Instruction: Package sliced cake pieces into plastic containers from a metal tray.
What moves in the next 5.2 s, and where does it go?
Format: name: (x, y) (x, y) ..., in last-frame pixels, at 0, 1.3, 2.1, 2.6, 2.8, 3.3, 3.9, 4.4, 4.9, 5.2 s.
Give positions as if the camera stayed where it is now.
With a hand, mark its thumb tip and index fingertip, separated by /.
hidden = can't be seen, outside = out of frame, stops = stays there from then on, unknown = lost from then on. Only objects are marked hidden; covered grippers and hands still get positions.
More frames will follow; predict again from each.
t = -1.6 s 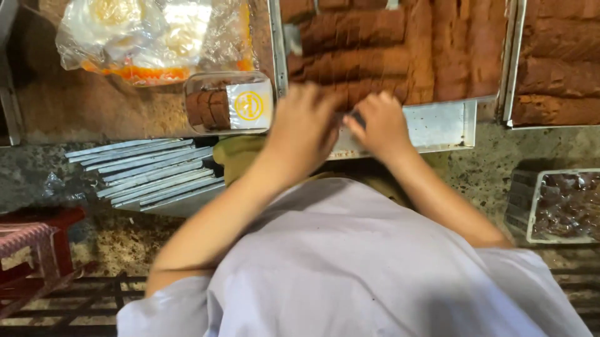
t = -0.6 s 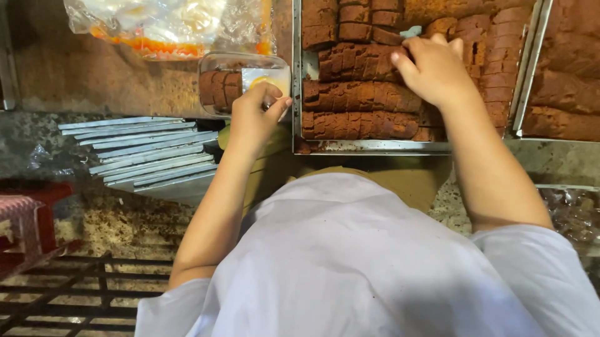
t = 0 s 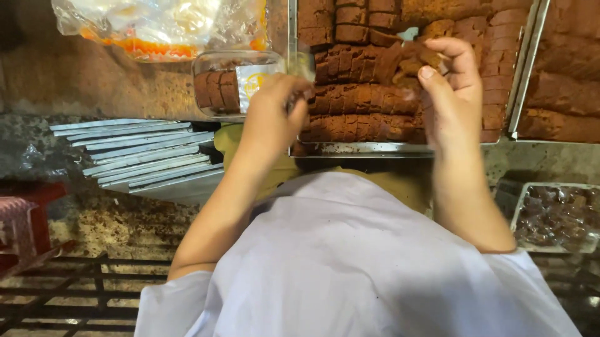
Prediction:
brown cake slice: (418, 64) (364, 91) hidden hidden hidden hidden hidden hidden hidden hidden
clear wrapper with yellow logo: (298, 71) (356, 116) hidden hidden hidden hidden hidden hidden hidden hidden
brown cake slice: hidden (400, 60) (366, 95) (372, 91) (385, 51) hidden hidden hidden hidden hidden
clear wrapper with yellow logo: (255, 84) (255, 84) (323, 93) (353, 76) (386, 40) hidden hidden hidden hidden hidden
brown cake slice: hidden hidden (391, 56) (410, 52) (416, 51) (431, 47) (356, 93) hidden hidden hidden
clear wrapper with yellow logo: hidden hidden (259, 86) (259, 86) (259, 86) (261, 78) (339, 53) hidden hidden hidden
brown cake slice: hidden hidden hidden hidden hidden (382, 60) (382, 60) (406, 51) (374, 62) (350, 84)
clear wrapper with yellow logo: hidden hidden hidden hidden hidden hidden (259, 85) (259, 82) (309, 84) (316, 60)
left hand: (299, 101)/(307, 94) (327, 128)/(339, 112) (329, 116)/(341, 80) (353, 127)/(376, 101) (308, 105)/(321, 90) (284, 98)/(291, 90) (353, 105)/(372, 72) (273, 108)/(282, 93) (306, 105)/(324, 76) (337, 97)/(350, 60)
right hand: (417, 71)/(433, 46) (364, 104)/(359, 73) (370, 100)/(393, 78) (365, 96)/(375, 69) (398, 80)/(383, 51) (428, 55)/(437, 32) (356, 111)/(362, 86) (413, 34)/(412, 7) (379, 75)/(404, 61) (349, 112)/(356, 79)

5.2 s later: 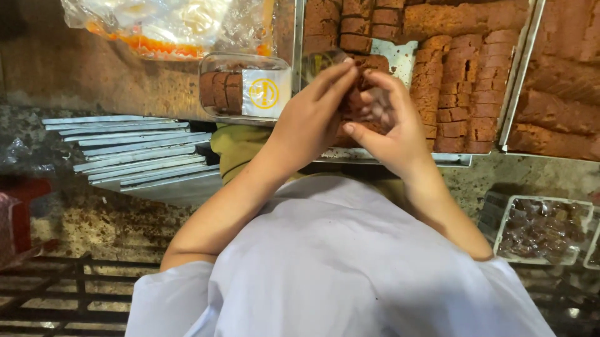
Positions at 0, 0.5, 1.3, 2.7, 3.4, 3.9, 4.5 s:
brown cake slice: hidden (382, 78) (364, 109) hidden hidden hidden hidden
clear wrapper with yellow logo: (264, 93) (264, 94) (346, 75) hidden hidden hidden hidden
clear wrapper with yellow logo: hidden hidden (268, 96) (334, 88) (344, 96) hidden hidden
brown cake slice: hidden hidden hidden hidden hidden (358, 77) (383, 70)
clear wrapper with yellow logo: hidden hidden hidden (266, 97) (266, 97) (261, 93) (298, 95)
left hand: (342, 108)/(356, 73) (282, 111)/(293, 97) (351, 106)/(372, 84) (348, 127)/(371, 103) (381, 148)/(394, 127) (290, 106)/(287, 93) (299, 113)/(308, 95)
right hand: (352, 122)/(361, 91) (424, 64)/(439, 20) (356, 126)/(367, 94) (362, 113)/(364, 85) (372, 93)/(372, 93) (431, 61)/(455, 19) (394, 78)/(402, 58)

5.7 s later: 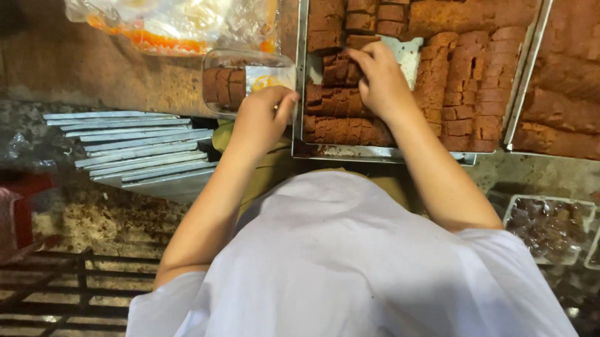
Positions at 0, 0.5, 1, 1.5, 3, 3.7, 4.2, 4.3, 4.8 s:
brown cake slice: (354, 69) (365, 90) (379, 106) hidden hidden hidden hidden hidden hidden
clear wrapper with yellow logo: (268, 82) (331, 70) (374, 102) hidden hidden hidden hidden hidden hidden
brown cake slice: (361, 42) (361, 42) (361, 42) (361, 42) (361, 42) (354, 110) (409, 34) hidden hidden
clear wrapper with yellow logo: hidden hidden hidden hidden (269, 82) (319, 78) (421, 37) hidden hidden
brown cake slice: hidden hidden hidden hidden (362, 25) (362, 25) (362, 25) (362, 25) (345, 65)
clear wrapper with yellow logo: hidden hidden hidden hidden hidden (271, 101) (271, 101) (269, 84) (281, 90)
left hand: (296, 98)/(291, 99) (337, 103)/(355, 66) (364, 135)/(379, 120) (287, 97)/(294, 90) (296, 98)/(291, 98) (338, 119)/(352, 84) (317, 109)/(320, 96) (289, 103)/(294, 92) (290, 104)/(298, 89)
right hand: (367, 80)/(351, 47) (380, 106)/(395, 93) (377, 92)/(380, 62) (359, 76)/(342, 52) (379, 41)/(386, 20) (353, 128)/(360, 107) (416, 81)/(422, 40) (481, 39)/(548, 12) (351, 69)/(354, 60)

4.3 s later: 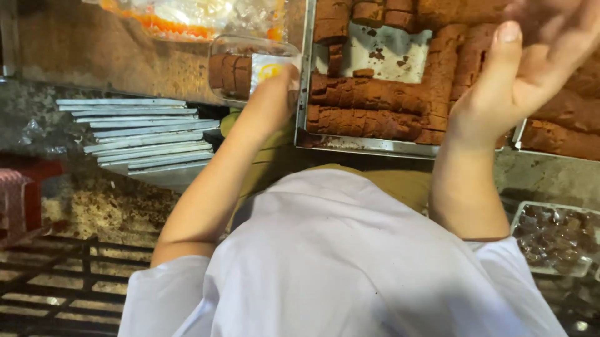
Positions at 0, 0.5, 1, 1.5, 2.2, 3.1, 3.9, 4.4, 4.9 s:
brown cake slice: (367, 15) (348, 57) (351, 91) hidden hidden hidden hidden hidden hidden
clear wrapper with yellow logo: (272, 72) (283, 76) (330, 47) hidden hidden hidden hidden hidden hidden
brown cake slice: hidden hidden hidden hidden (357, 71) (346, 84) (414, 55) hidden hidden
clear wrapper with yellow logo: hidden hidden (269, 76) (267, 73) (306, 63) (309, 48) (406, 53) hidden hidden
brown cake slice: hidden hidden hidden hidden hidden hidden hidden (318, 73) (345, 82)
clear wrapper with yellow logo: hidden hidden hidden hidden (264, 78) (264, 78) (264, 78) (267, 76) (317, 42)
left hand: (292, 94)/(297, 82) (293, 94)/(301, 79) (342, 97)/(358, 61) (287, 95)/(290, 86) (311, 89)/(322, 67) (329, 97)/(345, 58) (316, 102)/(329, 89) (289, 98)/(298, 94) (329, 94)/(342, 51)
right hand: (482, 25)/outside (353, 60)/(357, 51) (349, 105)/(355, 77) (372, 37)/outside (357, 91)/(369, 46) (354, 90)/(351, 84) (415, 65)/(413, 40) (315, 79)/(323, 70) (340, 95)/(341, 68)

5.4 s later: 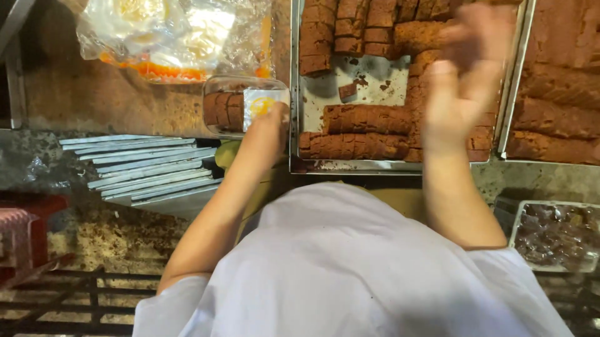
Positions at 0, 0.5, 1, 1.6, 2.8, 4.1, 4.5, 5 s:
brown cake slice: (331, 119) (316, 97) (347, 116) hidden hidden hidden hidden hidden
clear wrapper with yellow logo: (265, 107) (269, 103) (331, 110) hidden hidden hidden hidden hidden
brown cake slice: hidden hidden hidden (338, 120) (373, 105) hidden hidden hidden
clear wrapper with yellow logo: hidden hidden (263, 113) (264, 108) (375, 97) hidden hidden hidden
clear wrapper with yellow logo: hidden hidden hidden hidden (268, 116) (275, 113) (319, 99) hidden
left hand: (290, 126)/(286, 114) (284, 123)/(289, 106) (341, 148)/(359, 133) (285, 122)/(283, 125) (315, 133)/(323, 121) (284, 125)/(295, 113) (319, 142)/(336, 114) (286, 126)/(283, 126)
right hand: (427, 52)/(475, 12) (309, 111)/(318, 86) (340, 119)/(338, 90) (339, 129)/(328, 109) (368, 99)/(366, 80) (333, 116)/(350, 98) (326, 119)/(328, 91) (369, 131)/(358, 106)

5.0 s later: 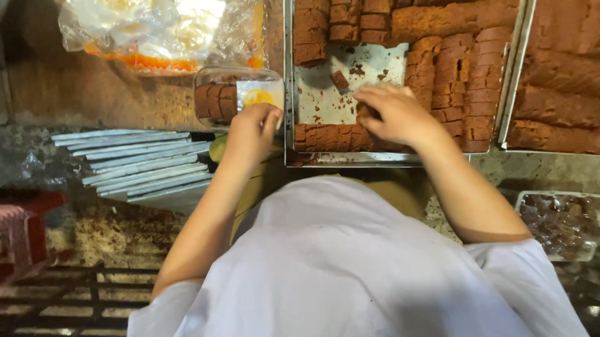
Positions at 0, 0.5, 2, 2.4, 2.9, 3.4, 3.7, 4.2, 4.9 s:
brown cake slice: (367, 110) (332, 96) (319, 114) (366, 39) hidden hidden hidden hidden hidden
clear wrapper with yellow logo: (260, 97) (295, 109) (305, 84) (375, 52) hidden hidden hidden hidden hidden
brown cake slice: hidden hidden (385, 112) (385, 112) (365, 79) (346, 107) hidden hidden hidden
clear wrapper with yellow logo: hidden (258, 103) (258, 103) (258, 103) (258, 98) (331, 99) hidden hidden hidden
brown cake slice: hidden hidden hidden hidden hidden (397, 106) (397, 106) (367, 74) (352, 127)
clear wrapper with yellow logo: hidden hidden hidden hidden hidden (257, 102) (258, 95) (262, 90) (345, 122)
left hand: (282, 115)/(279, 114) (295, 125)/(307, 95) (307, 121)/(320, 92) (308, 128)/(314, 117) (280, 116)/(285, 108) (337, 137)/(354, 121) (273, 120)/(279, 111) (278, 104)/(282, 107) (319, 137)/(337, 119)
right hand: (367, 119)/(356, 93) (330, 107)/(344, 79) (327, 132)/(322, 116) (388, 96)/(390, 69) (357, 91)/(361, 75) (337, 103)/(335, 82) (424, 80)/(415, 67) (366, 80)/(368, 59) (354, 112)/(337, 86)

